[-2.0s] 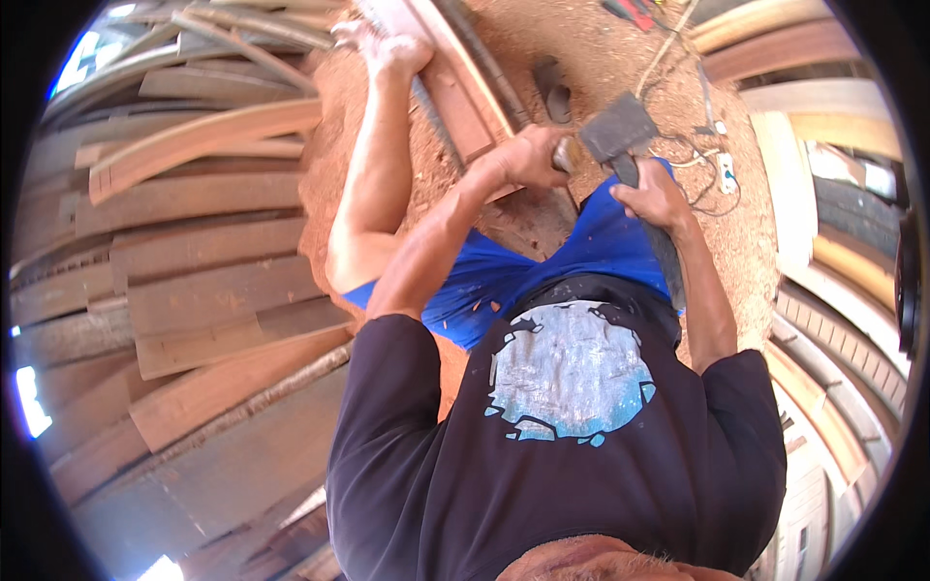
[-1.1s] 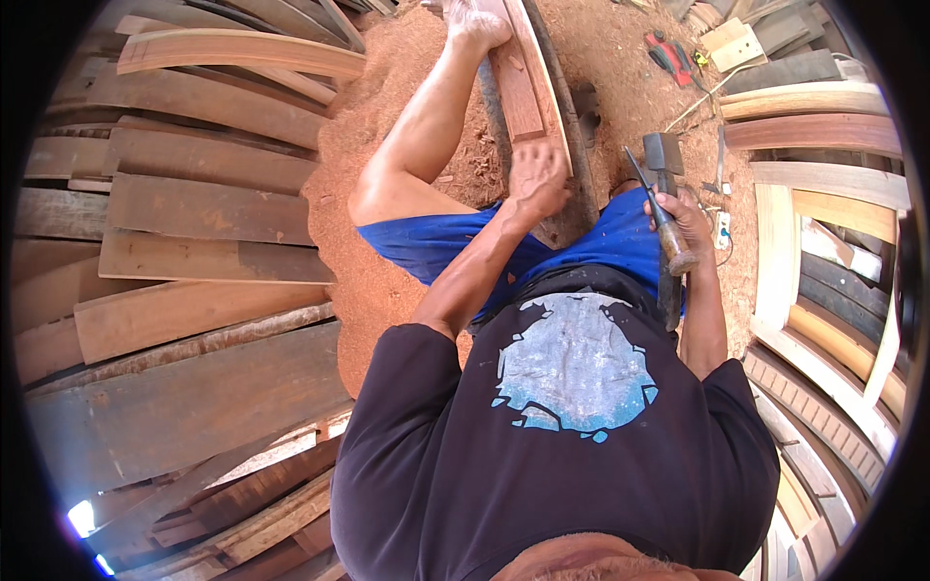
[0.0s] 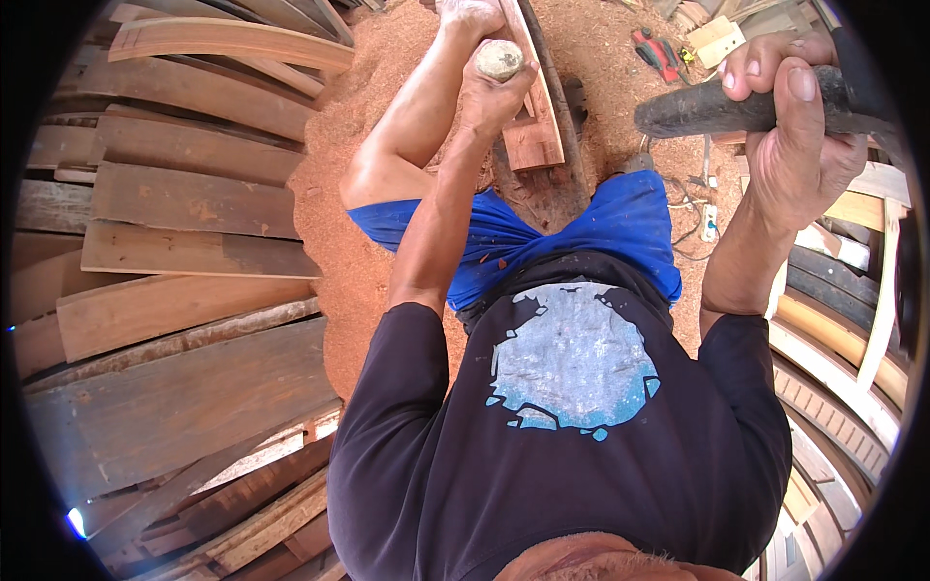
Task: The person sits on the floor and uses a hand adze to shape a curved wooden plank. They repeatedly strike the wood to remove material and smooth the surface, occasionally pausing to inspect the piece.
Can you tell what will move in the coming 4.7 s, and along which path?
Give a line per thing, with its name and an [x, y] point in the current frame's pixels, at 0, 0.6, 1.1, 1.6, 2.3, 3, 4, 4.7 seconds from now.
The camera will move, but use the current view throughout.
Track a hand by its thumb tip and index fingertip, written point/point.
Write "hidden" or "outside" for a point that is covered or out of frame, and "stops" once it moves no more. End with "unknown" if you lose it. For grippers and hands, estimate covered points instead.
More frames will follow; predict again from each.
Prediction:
dark-handled hand adze: [821, 99] [612, 22] [640, 11] [652, 3] [658, 24] [587, 29] [623, 26] [657, 31]
wooden-handled chisel: [498, 62] [515, 76] [519, 67] [514, 71] [481, 81] [507, 95] [504, 66] [485, 71]
left hand: [535, 67]/[522, 64] [551, 80]/[531, 70] [547, 77]/[533, 72] [554, 78]/[540, 70] [521, 81]/[506, 78] [544, 99]/[528, 92] [541, 73]/[528, 68] [523, 74]/[507, 70]
right hand: [799, 77]/[789, 50] [586, 58]/[602, 42] outside outside [605, 13]/outside [581, 52]/[599, 47] outside [593, 14]/outside

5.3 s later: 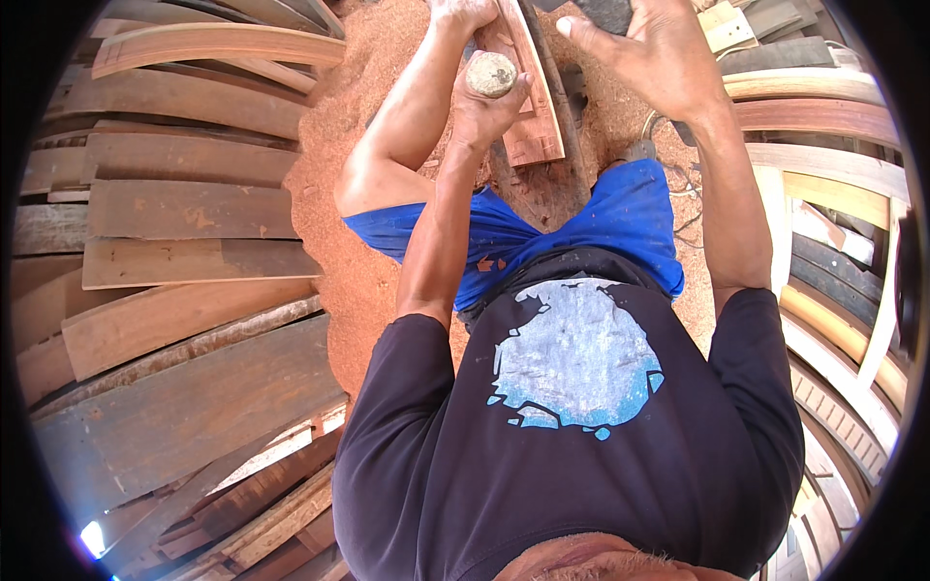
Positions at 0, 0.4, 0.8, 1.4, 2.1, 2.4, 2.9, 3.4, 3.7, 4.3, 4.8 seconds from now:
dark-handled hand adze: [610, 15] [590, 12] [562, 14] [552, 36] [564, 56] [596, 14] [565, 1] [613, 19] [617, 20] [586, 48] [659, 192]
wooden-handled chisel: [490, 77] [491, 68] [491, 67] [497, 68] [506, 89] [488, 76] [492, 67] [479, 66] [498, 72] [523, 65] [652, 167]
left hand: [532, 74]/[513, 73] [531, 65]/[513, 65] [529, 70]/[511, 60] [536, 69]/[520, 58] [543, 83]/[526, 71] [532, 75]/[514, 75] [533, 67]/[516, 66] [521, 63]/[509, 67] [539, 72]/[521, 67] [566, 61]/[554, 46] [659, 185]/[672, 156]
right hand: [579, 10]/outside [568, 21]/outside [563, 34]/[562, 1] [569, 48]/[552, 12] [568, 72]/[565, 37] [576, 19]/outside outside [594, 46]/outside [579, 32]/outside [585, 74]/[588, 40] [649, 158]/[643, 147]

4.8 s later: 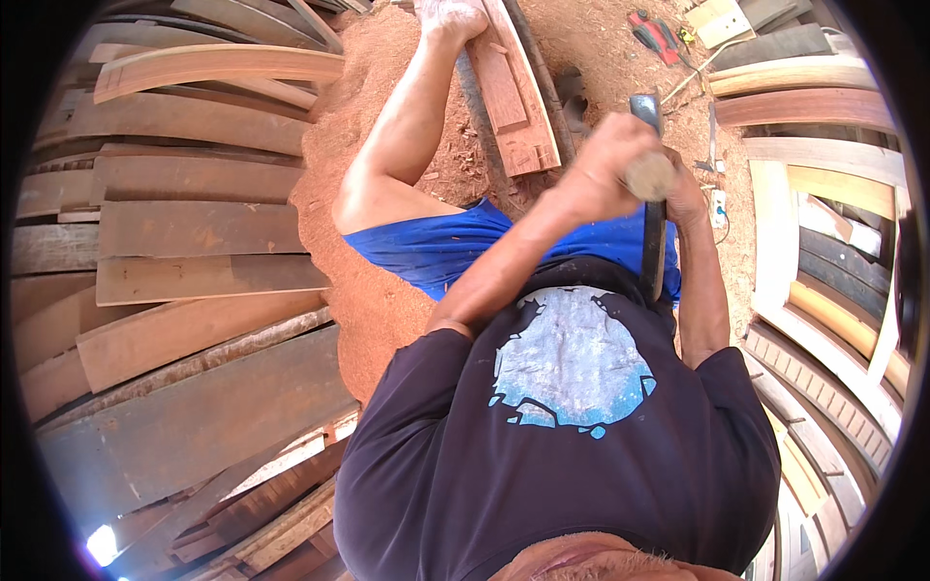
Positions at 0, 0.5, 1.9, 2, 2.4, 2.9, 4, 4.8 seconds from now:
dark-handled hand adze: [652, 196] [666, 197] [674, 237] [672, 235] [675, 233] [681, 235] [684, 231] [682, 227]
wooden-handled chisel: [642, 173] [663, 215] [680, 240] [678, 238] [682, 233] [690, 234] stops
long reddish shaped wooden plank: [501, 61] [501, 61] [451, 29] [453, 34] [468, 20] [470, 38] [451, 47] [450, 43]
left hand: [651, 190]/[661, 160] [652, 237]/[686, 203] [477, 146]/[461, 142] [478, 150]/[452, 146] [498, 149]/[467, 142] [432, 146]/[438, 139] [467, 160]/[448, 133] [466, 157]/[451, 133]
right hand: [640, 162]/[635, 151] [661, 174]/[648, 160] [674, 207]/[667, 211] [671, 203]/[664, 210] [672, 198]/[663, 205] stops

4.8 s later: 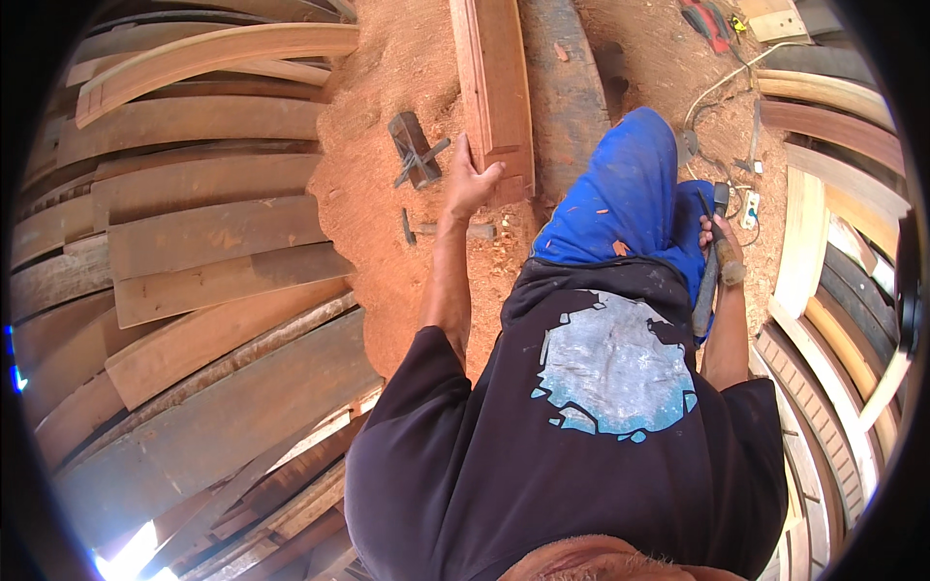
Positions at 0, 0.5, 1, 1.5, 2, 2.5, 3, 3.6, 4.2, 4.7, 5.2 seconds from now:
dark-handled hand adze: [715, 247] [712, 250] [713, 257] [737, 209] [649, 199] [768, 416] [761, 291] [577, 75] [693, 166] [627, 120] [595, 116]
wooden-handled chisel: [725, 251] [725, 250] [721, 263] [742, 213] [568, 180] [515, 97] [524, 126] [522, 111] [510, 103] [531, 120] [522, 118]
long reddish shaped wooden plank: [491, 51] [493, 47] [538, 58] [493, 146] stops
left hand: [501, 161]/[484, 131] [490, 154]/[470, 127] [535, 146]/[522, 126] [546, 153]/[533, 125] [599, 211]/[598, 169] [557, 101]/[539, 89] [561, 138]/[550, 114] [564, 125]/[546, 101] [555, 107]/[540, 102] [571, 136]/[559, 118] [566, 124]/[559, 103]
right hand: [717, 215]/[705, 217] [717, 213]/[704, 215] [718, 224]/[707, 224] [742, 160]/[728, 158] [613, 160]/[620, 182] [719, 377]/[757, 334] [641, 269]/[665, 204] [591, 120]/[608, 83] [641, 182]/[657, 122] [617, 150]/[637, 112] [605, 137]/[606, 88]

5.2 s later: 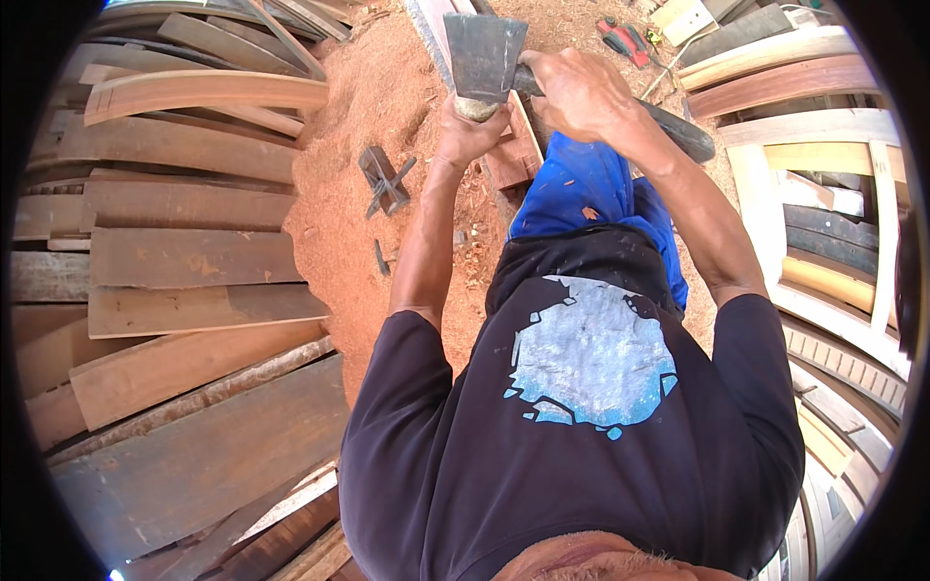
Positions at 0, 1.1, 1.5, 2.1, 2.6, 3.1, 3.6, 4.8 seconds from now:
dark-handled hand adze: [530, 78] [599, 35] [538, 79] [540, 78] [540, 81] [609, 95] [732, 148] [612, 162]
wooden-handled chisel: [475, 107] [479, 103] [482, 114] [472, 103] [484, 105] [515, 88] [584, 77] [547, 144]
left hand: [512, 106]/[503, 90] [515, 101]/[502, 101] [523, 106]/[510, 100] [510, 99]/[502, 89] [519, 94]/[508, 86] [546, 108]/[538, 91] [605, 98]/[592, 86] [551, 155]/[556, 139]
right hand: [542, 91]/[534, 56] [577, 52]/[572, 6] [549, 92]/[554, 63] [545, 96]/[537, 60] [553, 98]/[544, 65] [583, 117]/[591, 102] [703, 136]/[709, 133] [606, 174]/[619, 165]

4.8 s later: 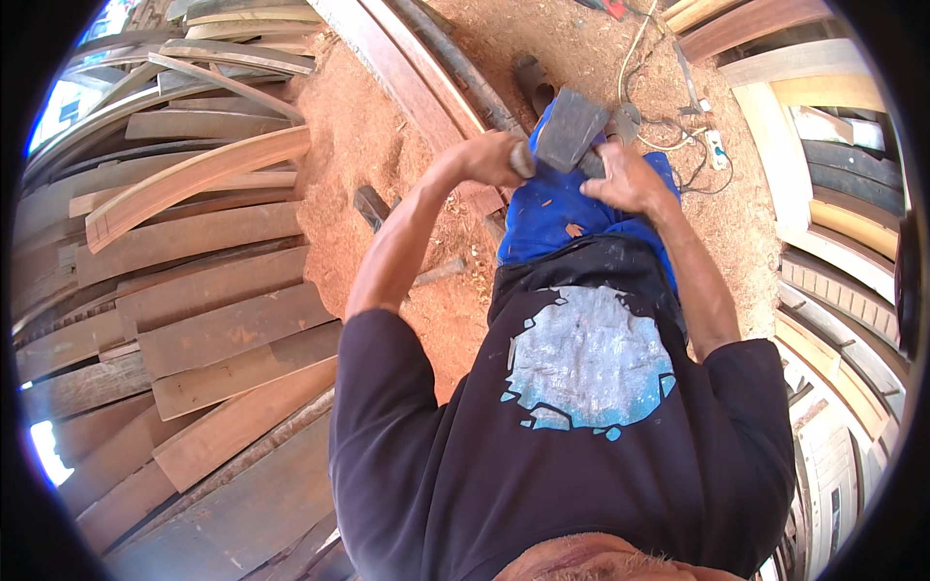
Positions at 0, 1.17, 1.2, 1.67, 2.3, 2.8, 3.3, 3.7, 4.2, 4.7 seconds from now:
dark-handled hand adze: [591, 163] [691, 200] [685, 202] [658, 198] [662, 198] [664, 198] [660, 191] [663, 182] [655, 176] [660, 193]
wooden-handled chisel: [519, 160] [678, 231] [673, 233] [664, 230] [668, 222] [670, 221] [673, 223] [681, 209] [674, 205] [666, 221]
long reddish shaped wooden plank: [410, 76] [406, 53] [407, 55] [405, 77] [380, 76] [386, 91] [392, 94] [382, 89] [380, 92] [382, 45]
left hand: [525, 171]/[528, 150] [502, 168]/[452, 167] [504, 170]/[453, 167] [479, 183]/[443, 172] [430, 200]/[404, 201] [387, 198]/[389, 199] [432, 205]/[408, 204] [392, 227]/[367, 206] [382, 229]/[360, 206] [385, 111]/[349, 109]
right hand: [586, 180]/[601, 162] [677, 195]/[678, 185] [671, 201]/[671, 191] [648, 200]/[648, 195] [653, 194]/[652, 198] [656, 193]/[656, 199] [655, 195]/[657, 202] [655, 183]/[658, 187] [643, 181]/[641, 182] [652, 195]/[654, 200]

